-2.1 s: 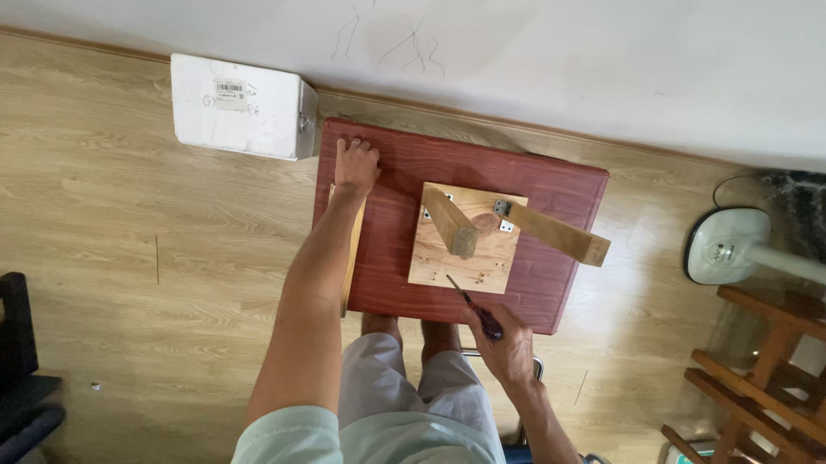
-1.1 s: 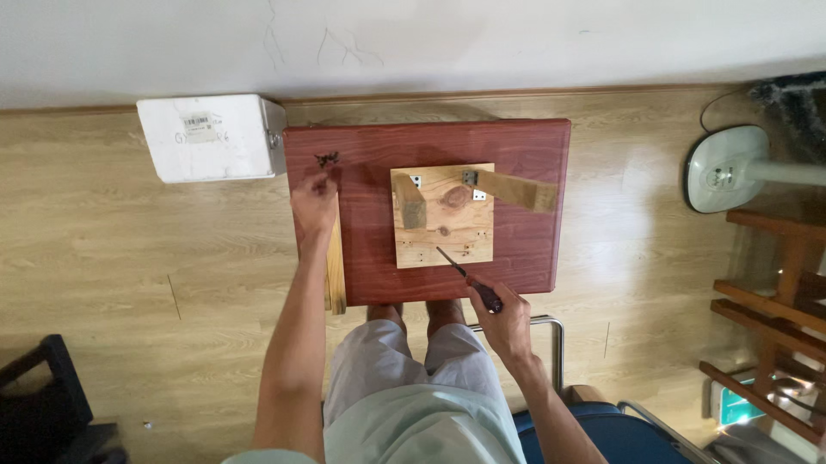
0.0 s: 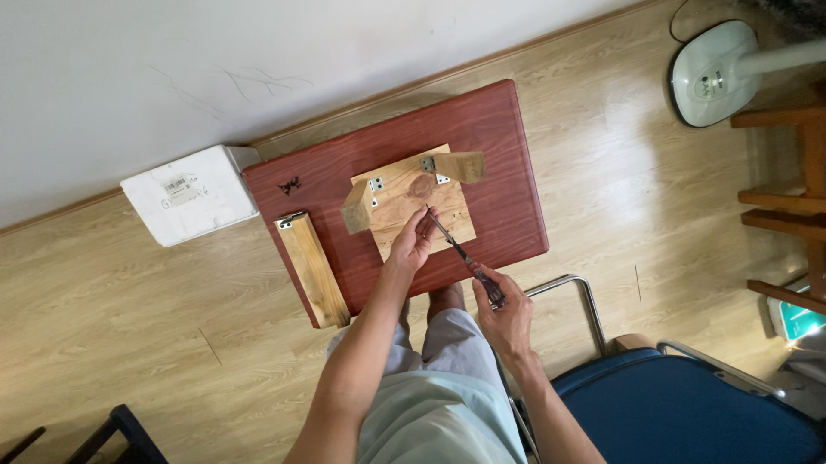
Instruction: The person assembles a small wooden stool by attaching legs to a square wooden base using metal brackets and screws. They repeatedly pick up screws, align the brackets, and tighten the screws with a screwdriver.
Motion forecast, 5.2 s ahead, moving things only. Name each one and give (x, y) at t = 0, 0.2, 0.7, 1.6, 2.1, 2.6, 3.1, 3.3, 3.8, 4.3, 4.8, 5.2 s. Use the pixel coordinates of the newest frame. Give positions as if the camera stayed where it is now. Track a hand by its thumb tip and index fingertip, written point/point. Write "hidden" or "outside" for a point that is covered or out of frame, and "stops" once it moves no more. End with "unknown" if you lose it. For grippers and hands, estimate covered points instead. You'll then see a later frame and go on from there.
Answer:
dark-handled screwdriver: (474, 267) (475, 263) (481, 253) (475, 230) (466, 210) (464, 206) (460, 193) (460, 196) (468, 204) (473, 197) stops
small black screw: (427, 208) (432, 205) (442, 194) (452, 187) (449, 184) (446, 182) (440, 178) hidden hidden hidden hidden hidden
left hand: (422, 210)/(427, 209) (426, 206)/(431, 205) (438, 195)/(442, 195) (448, 188)/(453, 189) (446, 180)/(452, 181) (446, 179)/(451, 180) (448, 184)/(450, 187) (445, 188)/(431, 175) (496, 126)/(490, 132) (506, 134)/(481, 164) (494, 132)/(476, 163) (498, 133)/(478, 165)
right hand: (476, 280)/(482, 266) (477, 277)/(482, 263) (483, 267)/(489, 253) (476, 246)/(480, 228) (469, 226)/(472, 208) (467, 219)/(469, 203) (460, 199)/(466, 191) (459, 201)/(466, 193) (459, 200)/(468, 199) (467, 198)/(469, 196) (471, 208)/(471, 187) (465, 194)/(485, 199)

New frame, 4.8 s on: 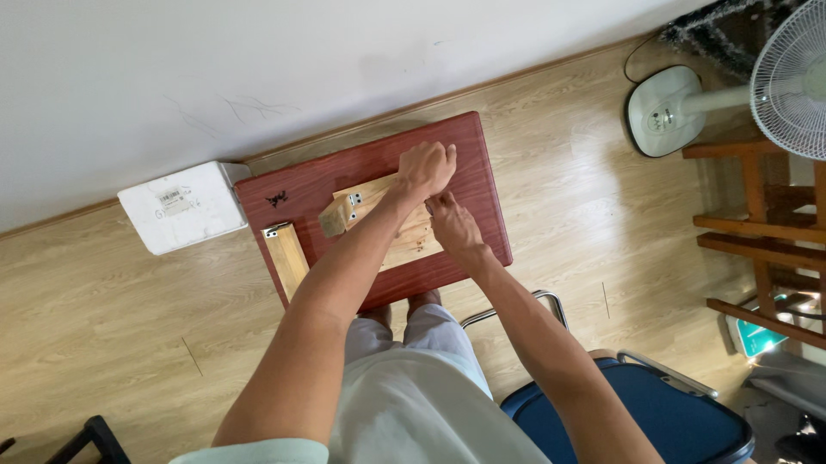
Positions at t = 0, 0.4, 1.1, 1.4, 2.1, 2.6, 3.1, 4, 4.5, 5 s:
right hand: (436, 216)/(435, 196) (430, 203)/(449, 208) (438, 203)/(440, 210) (448, 214)/(442, 199) (443, 218)/(439, 206) (434, 208)/(439, 208) (432, 194)/(440, 210) (438, 211)/(447, 194) (428, 198)/(446, 208) (452, 219)/(444, 197)

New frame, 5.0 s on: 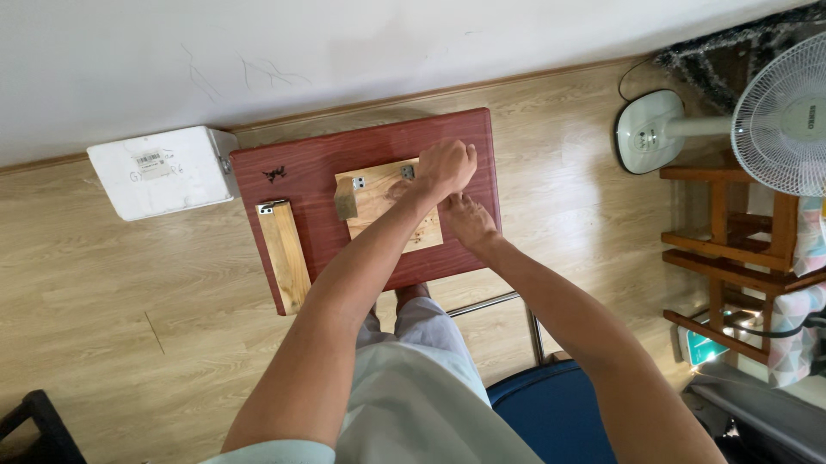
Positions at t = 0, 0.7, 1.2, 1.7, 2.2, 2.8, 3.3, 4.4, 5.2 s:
dark-handled screwdriver: (454, 198) (454, 199) (451, 197) (458, 194) (450, 204) (457, 195) (458, 197) (442, 199) (387, 228)
left hand: (475, 146)/(459, 172) (473, 145)/(460, 170) (474, 143)/(461, 169) (476, 143)/(463, 169) (478, 142)/(465, 169) (479, 143)/(466, 170) (479, 144)/(467, 168) (395, 258)/(393, 270) (260, 183)/(261, 186)
right hand: (457, 217)/(451, 194) (455, 210)/(457, 197) (445, 190)/(451, 209) (460, 202)/(464, 188) (440, 208)/(448, 211) (450, 194)/(467, 181) (453, 202)/(463, 199) (443, 207)/(453, 189) (390, 237)/(399, 228)

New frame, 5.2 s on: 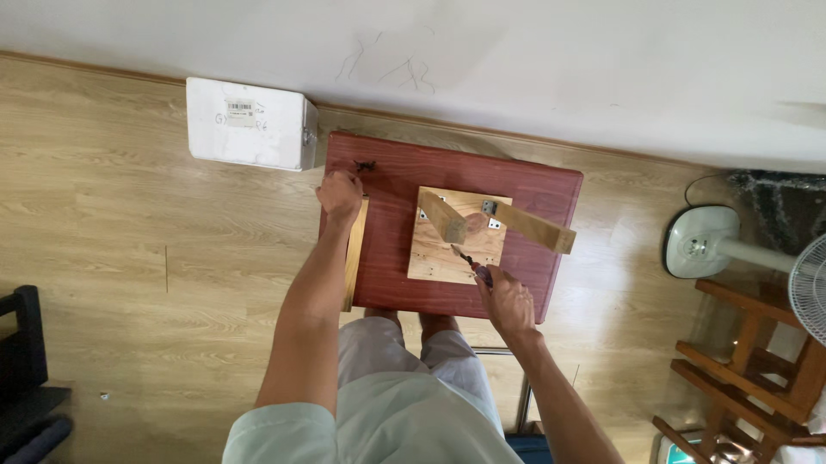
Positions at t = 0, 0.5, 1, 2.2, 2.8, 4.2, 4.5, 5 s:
dark-handled screwdriver: (478, 269) (474, 260) (464, 260) (489, 301) (524, 362) (558, 349) (538, 312) (511, 248)
small black screw: hidden hidden hidden hidden (461, 253) (487, 259) (493, 239) (491, 211)
left hand: (356, 179)/(355, 181) (355, 160)/(346, 166) (364, 160)/(346, 164) (397, 256)/(396, 261) (454, 252)/(459, 256) (485, 256)/(487, 259) (496, 241)/(501, 241) (492, 219)/(498, 216)
right hand: (479, 279)/(488, 272) (473, 269)/(480, 261) (458, 268)/(465, 259) (489, 307)/(490, 297) (526, 380)/(535, 358) (555, 375)/(557, 354) (539, 337)/(538, 318) (508, 271)/(508, 253)

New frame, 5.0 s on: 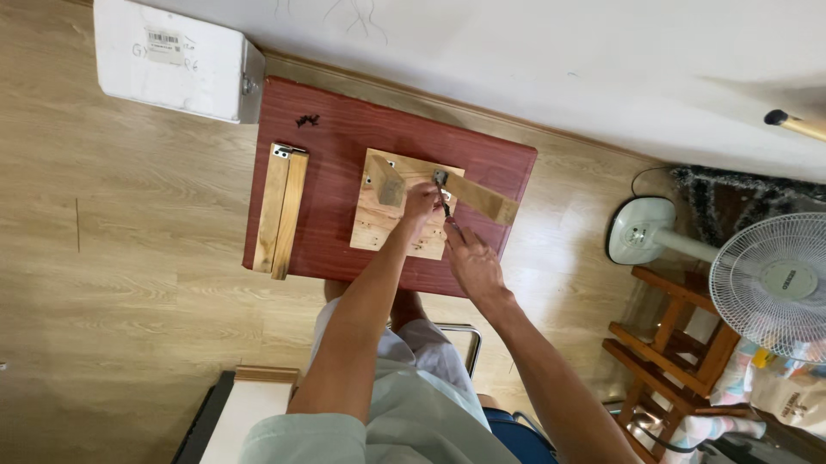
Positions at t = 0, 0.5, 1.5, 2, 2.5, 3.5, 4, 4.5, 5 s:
dark-handled screwdriver: (450, 220) (445, 204) (448, 184) (447, 193) (450, 186) (455, 197) (451, 194) (447, 196) (447, 203)
left hand: (438, 192)/(444, 190) (440, 193)/(449, 180) (447, 186)/(449, 182) (459, 201)/(458, 184) (465, 194)/(462, 169) (467, 202)/(466, 196) (415, 163)/(403, 174) (398, 169)/(395, 181) (400, 174)/(397, 188)
right hand: (446, 245)/(448, 225) (441, 228)/(444, 210) (454, 196)/(463, 188) (452, 192)/(464, 180) (456, 200)/(464, 183) (472, 206)/(469, 186) (461, 187)/(462, 178) (456, 191)/(458, 186) (456, 198)/(457, 190)

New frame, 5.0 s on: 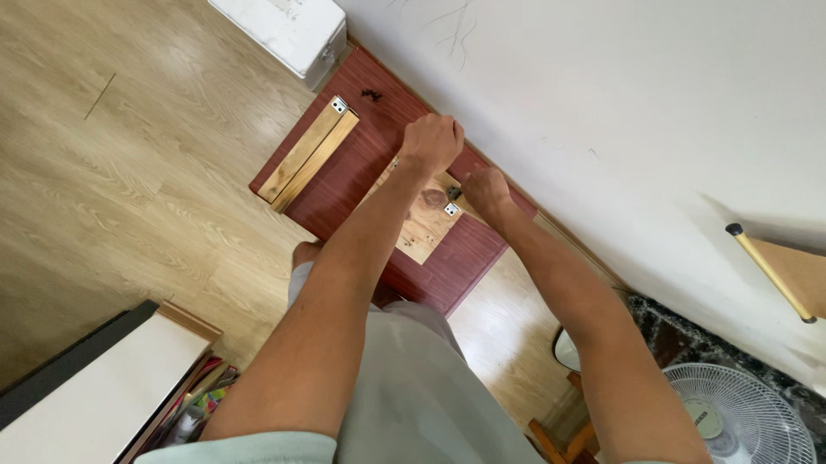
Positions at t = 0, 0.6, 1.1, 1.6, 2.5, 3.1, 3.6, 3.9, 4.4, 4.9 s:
right hand: (474, 188)/(477, 184) (472, 188)/(473, 182) (492, 206)/(491, 201) (477, 205)/(488, 182) (477, 197)/(490, 178) (474, 187)/(464, 185) (475, 189)/(467, 187) (475, 186)/(480, 186) (469, 184)/(471, 181) (466, 183)/(453, 163)

